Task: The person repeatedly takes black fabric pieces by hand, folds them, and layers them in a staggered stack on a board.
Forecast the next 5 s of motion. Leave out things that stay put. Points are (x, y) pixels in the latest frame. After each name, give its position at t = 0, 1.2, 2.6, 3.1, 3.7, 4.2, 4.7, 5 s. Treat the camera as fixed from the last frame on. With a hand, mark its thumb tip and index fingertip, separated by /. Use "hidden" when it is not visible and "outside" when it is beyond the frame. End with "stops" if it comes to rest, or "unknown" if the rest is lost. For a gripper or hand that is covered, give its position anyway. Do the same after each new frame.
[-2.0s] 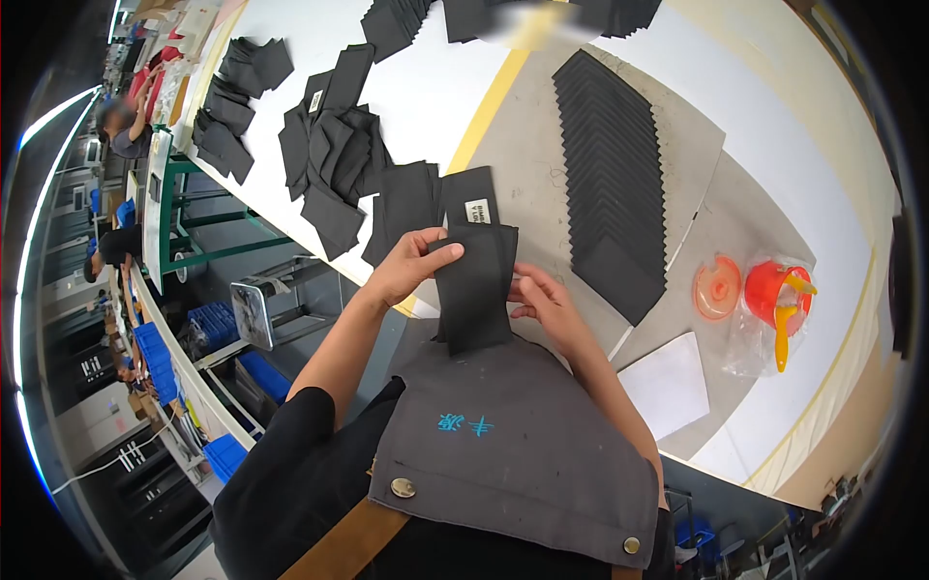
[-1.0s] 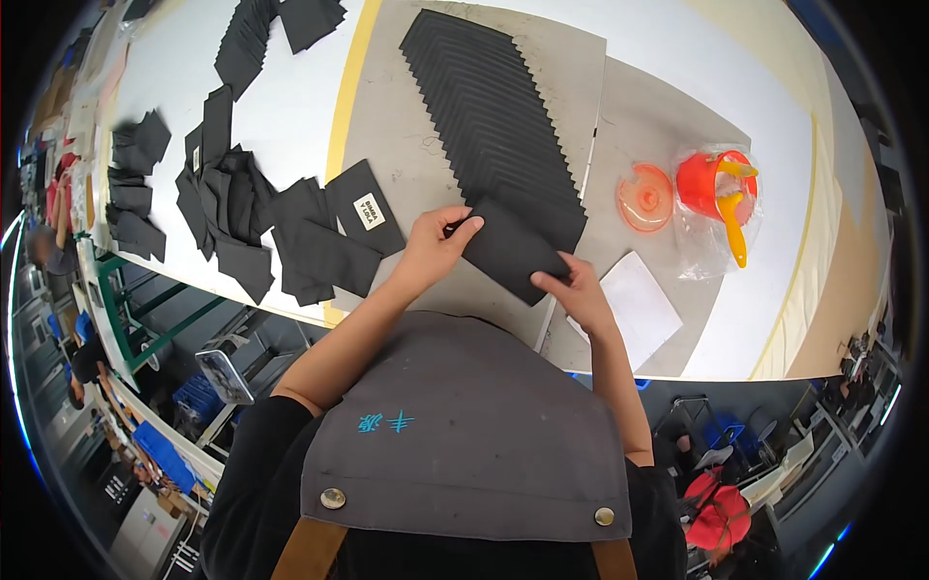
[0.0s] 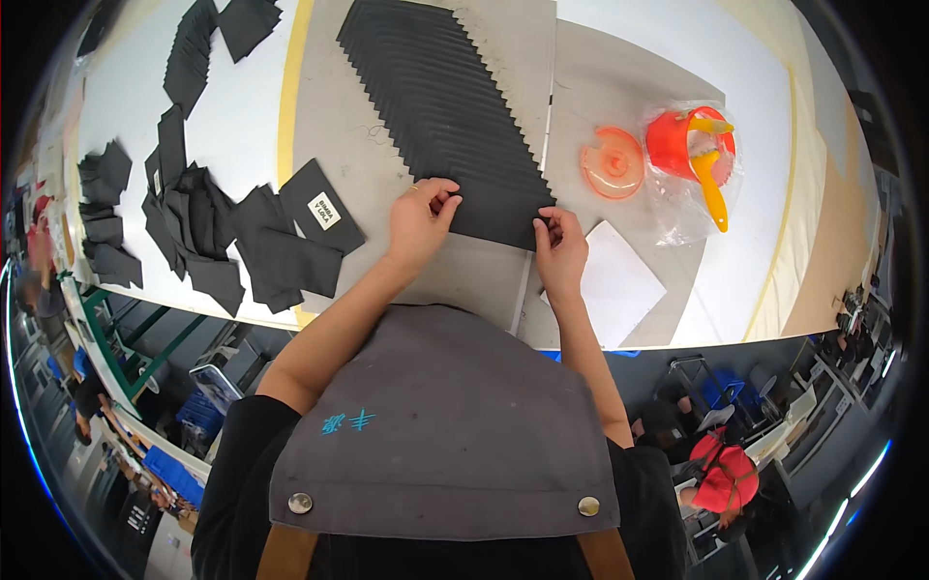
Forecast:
black fabric piece with white label: (321, 209) (337, 211) (503, 227) (502, 223) (502, 223) (504, 225) (486, 221) (486, 221)
right hand: (537, 222)/(543, 213) (505, 222)/(507, 206) (538, 240)/(542, 230) (540, 230)/(550, 222) (543, 231)/(547, 222) (542, 227)/(545, 216) (512, 232)/(513, 216) (486, 246)/(487, 228)

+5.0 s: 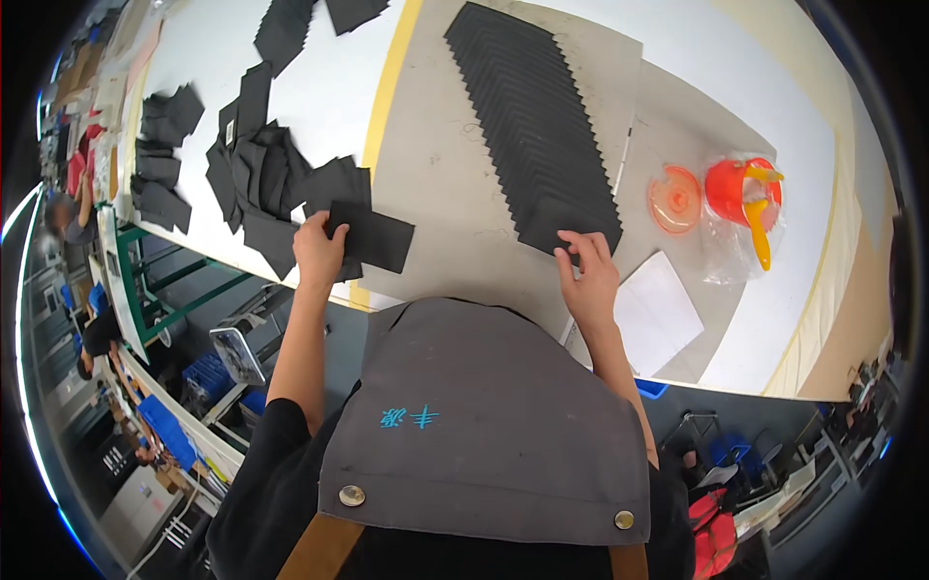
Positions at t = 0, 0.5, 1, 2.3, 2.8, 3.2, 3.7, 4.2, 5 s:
black fabric piece: (372, 236) (544, 257) (577, 247) stops
white sheet: (652, 313) (652, 313) (652, 313) (652, 313) (648, 310) (641, 318) (718, 341) stops
small pile of black fabric pieces: (335, 196) (335, 196) (335, 196) (335, 196) (335, 196) (335, 196) (335, 196) (346, 205) (386, 239)
left hand: (346, 226)/(329, 212) (508, 242)/(505, 248) (545, 225)/(543, 219) (544, 223)/(546, 214) (552, 243)/(560, 225) (553, 243)/(560, 225) (438, 227)/(420, 205) (347, 226)/(323, 232) (370, 256)/(395, 273)
right hand: (559, 252)/(563, 235) (567, 268)/(567, 268) (610, 257)/(619, 254) (610, 254)/(616, 247) (663, 283)/(680, 271) (677, 310)/(682, 307) (705, 359)/(713, 353) (562, 307)/(565, 290) (521, 308)/(520, 291)

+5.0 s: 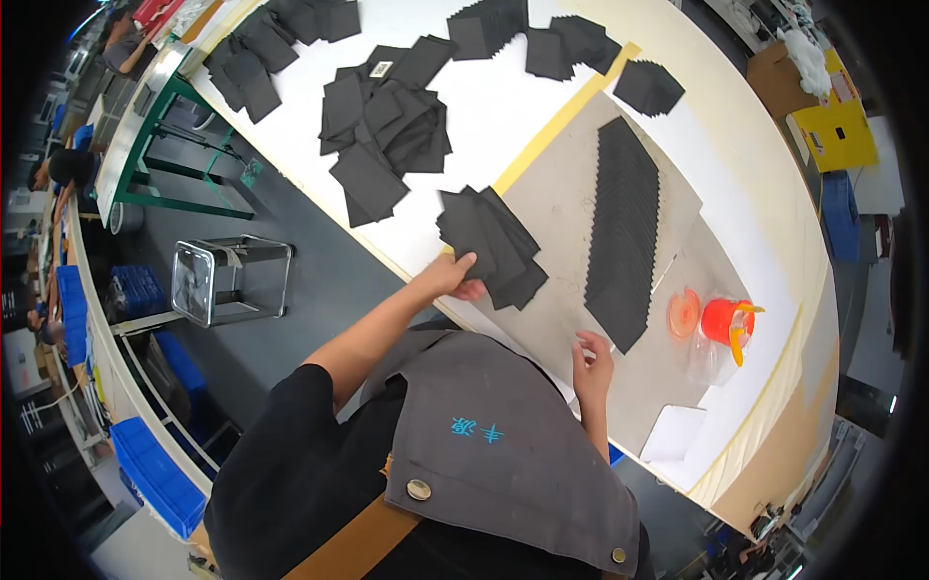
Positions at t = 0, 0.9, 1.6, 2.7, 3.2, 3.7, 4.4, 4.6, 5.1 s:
small pile of black fabric pieces: (491, 246) (509, 251) stops
black fabric piece: hidden (615, 332) (633, 326) (632, 324) (626, 319) (626, 319) hidden hidden hidden
black fabric piece: hidden (487, 247) (487, 247) (487, 247) (477, 245) (545, 295) (618, 331) stops
left hand: (475, 252)/(479, 279) (589, 309)/(587, 299) (607, 299)/(610, 291) (604, 300)/(606, 292) (464, 220)/(448, 200) (554, 281)/(556, 268) (605, 307)/(603, 302) stops
right hand: (577, 346)/(582, 333) (629, 346)/(629, 337) (640, 340)/(643, 335) (641, 334)/(645, 327) (626, 334)/(630, 326) (609, 342)/(633, 312) (627, 354)/(631, 352) (632, 353)/(643, 347) (630, 350)/(637, 354)

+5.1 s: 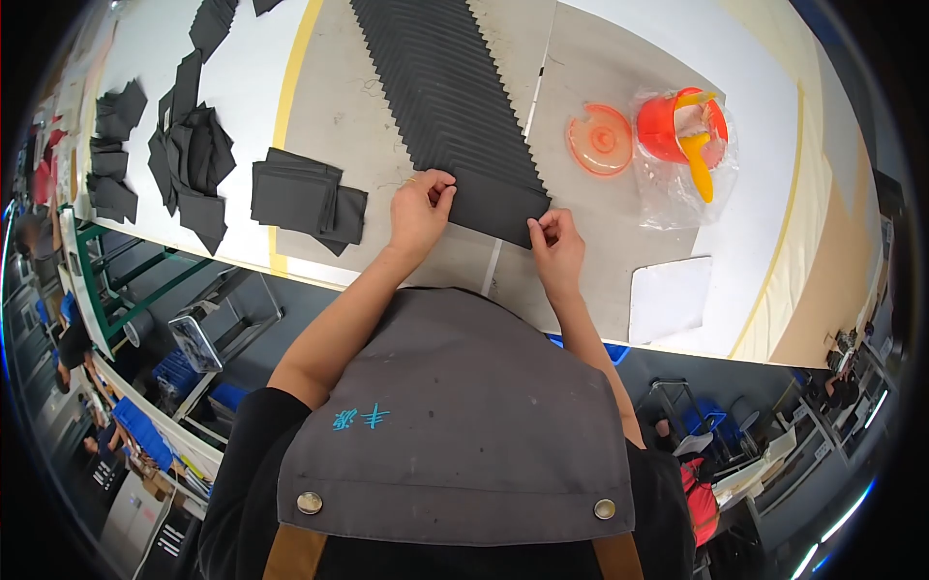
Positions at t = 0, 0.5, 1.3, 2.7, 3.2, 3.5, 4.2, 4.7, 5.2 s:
black fabric piece: (292, 197) (292, 197) (299, 195) (474, 234) (496, 214) (497, 215) (497, 215) (490, 215) (486, 213)
left hand: (450, 190)/(449, 183) (451, 190)/(450, 182) (284, 193)/(264, 186) (429, 210)/(425, 209) (456, 195)/(451, 190) (457, 197)/(453, 190) (459, 196)/(456, 191) (459, 196)/(454, 192) (279, 190)/(256, 182)
right hand: (532, 223)/(544, 224) (531, 223)/(535, 216) (498, 218)/(499, 200) (493, 248)/(496, 240) (535, 226)/(544, 219) (534, 227)/(539, 219) (537, 226)/(540, 218) (518, 225)/(517, 215) (506, 221)/(506, 214)

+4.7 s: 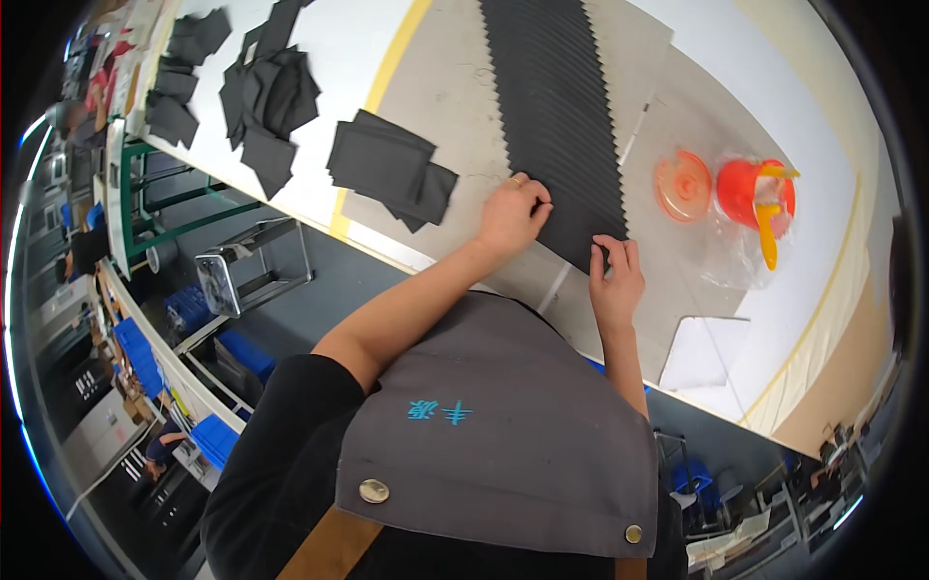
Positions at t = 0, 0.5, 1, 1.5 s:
left hand: (546, 205)/(543, 201) (359, 152)/(335, 138) (363, 152)/(338, 140) (350, 153)/(335, 147)

